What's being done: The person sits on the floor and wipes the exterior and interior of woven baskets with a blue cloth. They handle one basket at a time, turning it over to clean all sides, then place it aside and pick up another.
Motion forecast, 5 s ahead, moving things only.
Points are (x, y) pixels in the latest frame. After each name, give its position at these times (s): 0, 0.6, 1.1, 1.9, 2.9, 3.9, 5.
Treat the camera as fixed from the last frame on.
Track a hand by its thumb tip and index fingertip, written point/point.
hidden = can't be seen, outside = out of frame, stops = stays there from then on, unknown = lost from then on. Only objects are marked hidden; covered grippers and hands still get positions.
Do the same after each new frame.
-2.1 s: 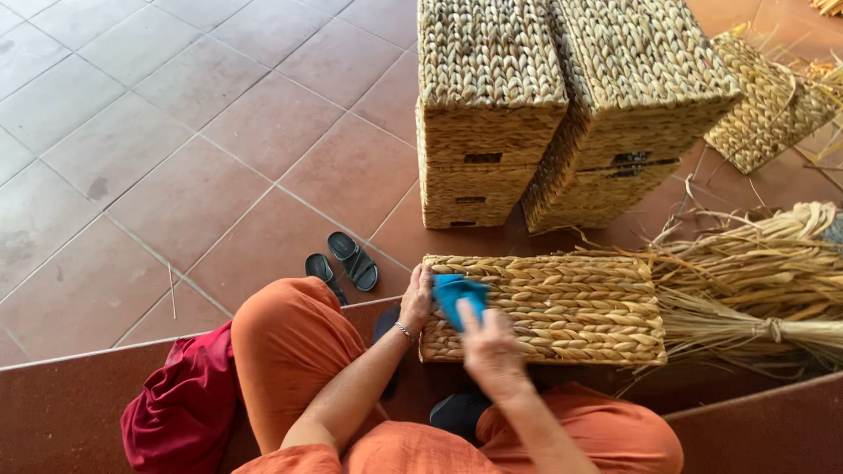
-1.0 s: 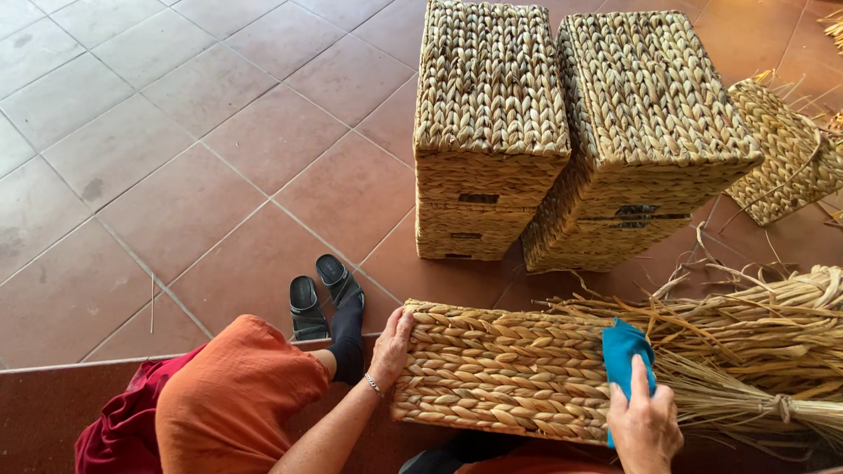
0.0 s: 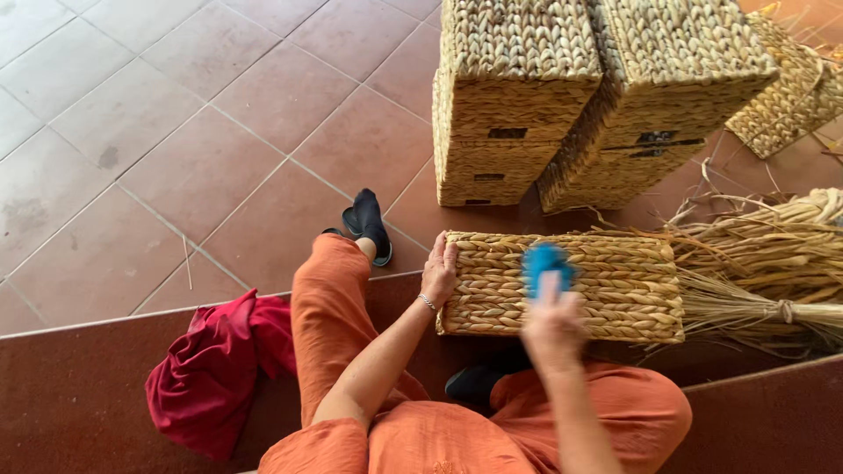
rectangular woven basket: (560, 286) (556, 301) (560, 299) (548, 319) (512, 303) (515, 308) (490, 314)
blue cloth: (547, 269) (657, 294) (528, 258) (587, 318) (650, 342) (440, 338) (625, 329)
left hand: (455, 239)/(445, 224) (450, 256)/(444, 242) (448, 256)/(442, 243) (436, 276)/(439, 263) (382, 301)/(393, 278) (404, 338)/(413, 328) (395, 340)/(397, 331)
right hand: (534, 306)/(555, 279) (630, 310)/(665, 290) (538, 288)/(541, 256) (585, 350)/(593, 325) (638, 347)/(651, 322) (449, 372)/(446, 343) (605, 356)/(631, 330)

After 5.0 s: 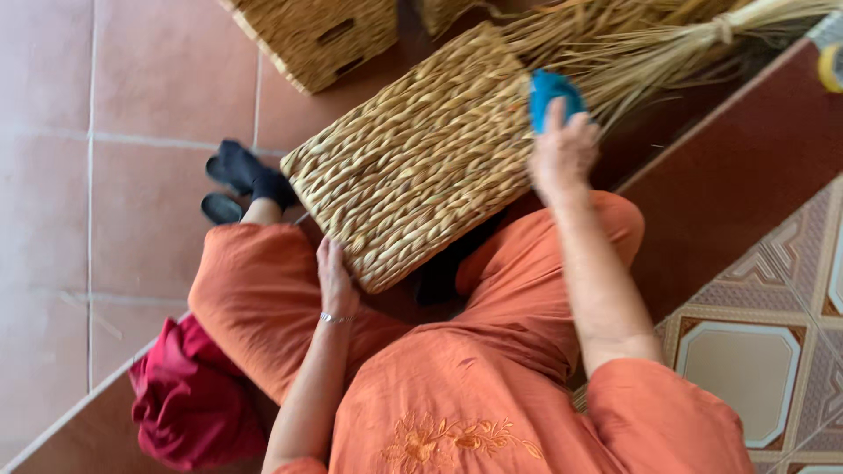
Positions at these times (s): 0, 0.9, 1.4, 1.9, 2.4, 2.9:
rectangular woven basket: (415, 158) (412, 173) (415, 155) (435, 144) stops
blue cloth: (553, 99) (392, 217) (535, 99) (415, 197) (437, 174) (478, 129)
left hand: (335, 241)/(335, 229) (324, 221)/(314, 189) (350, 185)/(349, 181) (356, 163)/(350, 164) (357, 187)/(357, 172) (357, 163)/(352, 165)
right hand: (542, 140)/(559, 96) (409, 243)/(393, 217) (516, 142)/(529, 97) (447, 219)/(424, 193) (445, 212)/(433, 175) (476, 169)/(472, 134)

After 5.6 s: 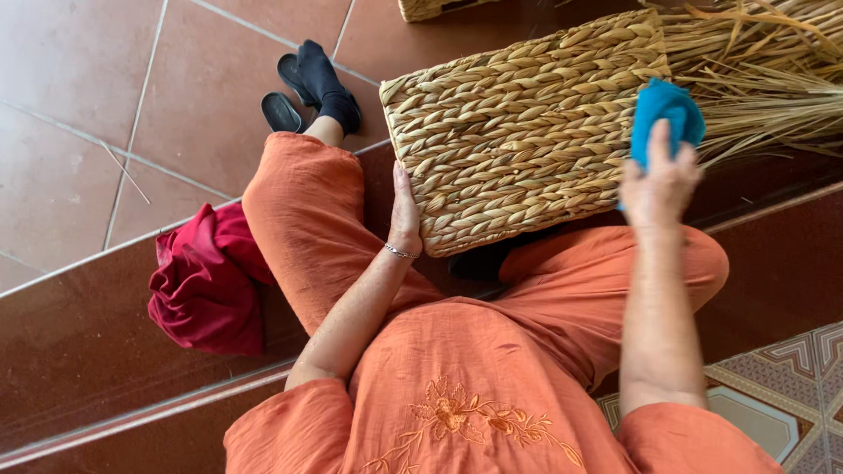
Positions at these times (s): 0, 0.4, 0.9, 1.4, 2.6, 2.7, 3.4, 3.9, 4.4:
rectangular woven basket: (527, 132) (526, 131) (522, 133) (519, 136) (515, 145) (512, 145) (533, 123) (545, 112) (535, 122)
blue cloth: (665, 121) (438, 199) (481, 129) (662, 37) (652, 95) (663, 98) (730, 82) (413, 193) (508, 91)
left hand: (395, 168)/(405, 152) (385, 167)/(412, 161) (384, 168)/(403, 158) (391, 170)/(403, 155) (372, 103)/(378, 102) (359, 113)/(367, 103) (435, 208)/(391, 164) (446, 240)/(414, 175) (451, 238)/(384, 166)
right hand: (622, 146)/(652, 127) (477, 228)/(454, 207) (486, 166)/(473, 158) (647, 38)/(648, 61) (647, 106)/(670, 76) (655, 107)/(679, 77) (704, 114)/(769, 80) (441, 223)/(427, 199) (512, 137)/(528, 98)

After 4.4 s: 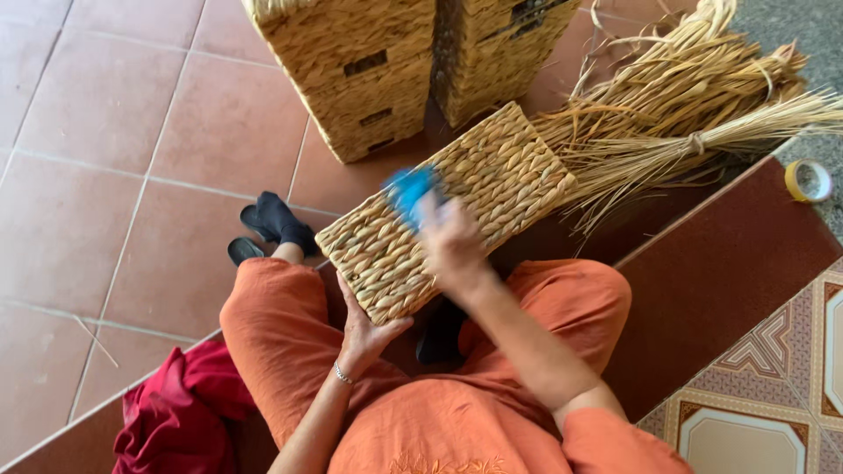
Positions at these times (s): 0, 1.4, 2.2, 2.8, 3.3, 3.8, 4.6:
rectangular woven basket: (445, 211) (434, 219) (440, 213) (439, 182) (434, 175) (421, 161) (449, 200)
blue cloth: (414, 194) (488, 161) (485, 151) (525, 109) (358, 196) (395, 144) (412, 188)
left hand: (406, 321)/(337, 272) (370, 317)/(375, 322) (374, 312)/(377, 311) (399, 271)/(341, 236) (396, 272)/(340, 233) (396, 265)/(341, 230) (393, 313)/(345, 270)
right hand: (427, 225)/(429, 195) (483, 187)/(494, 164) (480, 182)/(494, 153) (516, 129)/(533, 111) (392, 215)/(373, 180) (408, 183)/(406, 147) (431, 218)/(431, 193)

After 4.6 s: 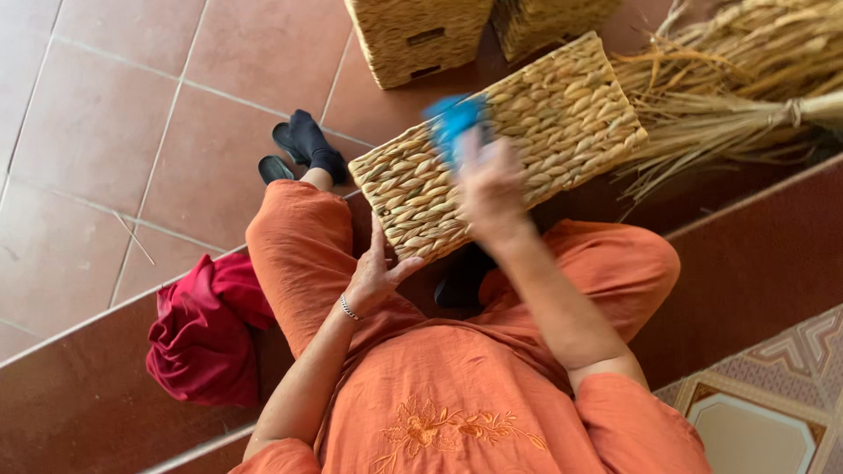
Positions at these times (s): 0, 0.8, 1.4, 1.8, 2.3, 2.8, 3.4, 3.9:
rectangular woven basket: (498, 147) (498, 141) (496, 140) (499, 146) (475, 127) (457, 159) (440, 179) (447, 151)
blue cloth: (457, 128) (439, 170) (658, 94) (643, 107) (650, 100) (390, 224) (517, 33) (507, 30)
left hand: (418, 260)/(373, 208) (425, 257)/(375, 205) (425, 246)/(375, 192) (416, 251)/(375, 197) (340, 213)/(362, 199) (306, 187)/(317, 169) (335, 182)/(348, 201) (352, 185)/(375, 195)
right hand: (473, 165)/(478, 136) (468, 196)/(470, 165) (649, 113)/(678, 82) (647, 96)/(658, 75) (645, 129)/(663, 75) (420, 264)/(410, 216) (507, 90)/(528, 38) (513, 79)/(522, 51)

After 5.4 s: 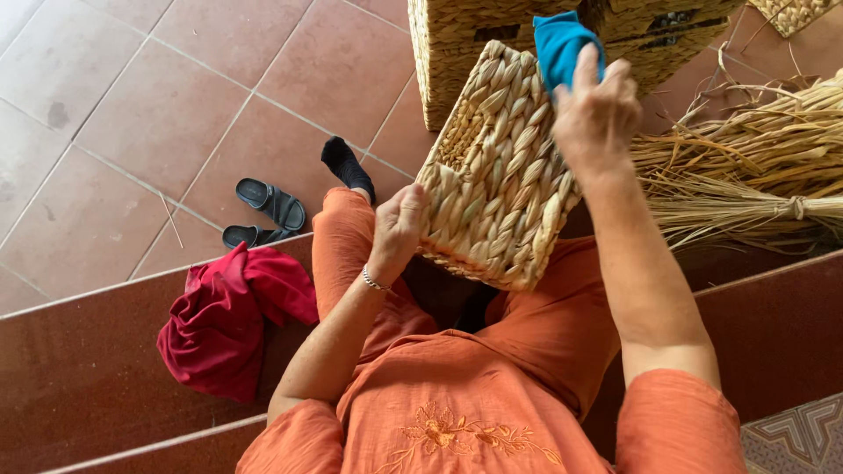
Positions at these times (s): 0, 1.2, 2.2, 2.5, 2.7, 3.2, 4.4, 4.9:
rectangular woven basket: (498, 165) (477, 179) (459, 185) (466, 182) (474, 181) (473, 167) (471, 157) (467, 187)
blue cloth: (566, 50) (551, 96) (454, 192) (464, 135) (512, 39) (466, 103) (437, 213) (564, 52)
left hand: (412, 191)/(428, 201) (432, 195)/(458, 194) (389, 164)/(426, 168) (404, 167)/(431, 166) (412, 166)/(439, 166) (412, 149)/(430, 135) (410, 146)/(422, 135) (409, 177)/(420, 154)
right hand: (556, 92)/(583, 48) (546, 123)/(574, 85) (482, 221)/(482, 187) (488, 157)/(493, 123) (504, 81)/(529, 38) (496, 131)/(500, 107) (475, 243)/(455, 209) (565, 60)/(586, 21)

